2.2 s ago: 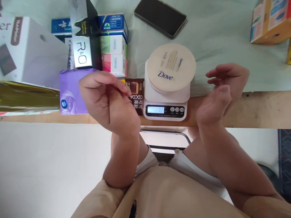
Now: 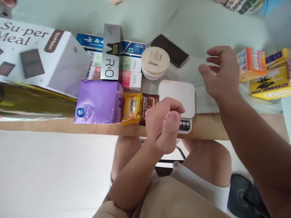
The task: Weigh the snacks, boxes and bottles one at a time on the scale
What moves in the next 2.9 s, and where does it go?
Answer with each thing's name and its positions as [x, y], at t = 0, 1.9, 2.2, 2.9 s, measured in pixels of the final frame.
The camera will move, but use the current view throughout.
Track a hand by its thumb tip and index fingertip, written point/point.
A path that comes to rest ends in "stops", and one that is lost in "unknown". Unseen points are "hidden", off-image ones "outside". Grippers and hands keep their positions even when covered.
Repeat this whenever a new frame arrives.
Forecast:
orange soap multipack: [251, 64] [265, 88] [226, 82] [192, 96]
left hand: [177, 110]/[185, 120] outside/[255, 94] unknown
right hand: [197, 70]/[204, 53] [260, 117]/[267, 91] [241, 135]/[237, 86] [201, 130]/[212, 101]

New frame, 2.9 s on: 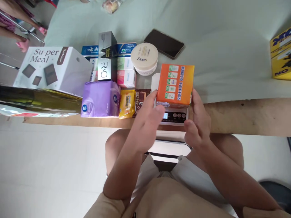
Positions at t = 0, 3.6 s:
left hand: [160, 104]/[162, 89] [19, 131]/[72, 129]

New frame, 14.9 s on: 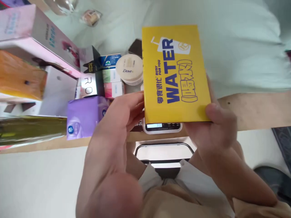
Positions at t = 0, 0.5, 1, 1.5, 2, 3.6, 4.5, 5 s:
yellow WATER box: [175, 74] [168, 84] [167, 83] [167, 83] [167, 83] hidden outside outside
right hand: [203, 103]/[181, 72] [184, 104]/[177, 79] [244, 97]/[218, 92] [241, 99]/[217, 94] [219, 93]/[202, 91] unknown

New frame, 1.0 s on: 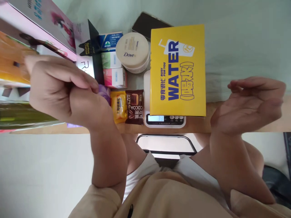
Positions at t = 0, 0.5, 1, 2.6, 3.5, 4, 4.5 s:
yellow WATER box: [178, 71] [178, 71] [178, 71] hidden hidden outside hidden
left hand: [54, 35]/[110, 60] [98, 65]/[94, 76] [136, 62]/[131, 65] unknown
right hand: [283, 95]/[244, 85] [276, 97]/[241, 89] [246, 88]/[221, 83] unknown

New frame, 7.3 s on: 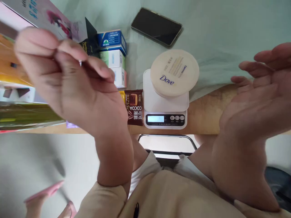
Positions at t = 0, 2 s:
round white Dove jar: [174, 74] [225, 96]
left hand: [82, 53]/[73, 42] [246, 124]/[253, 67]
right hand: [284, 70]/[263, 44] [212, 119]/[249, 70]

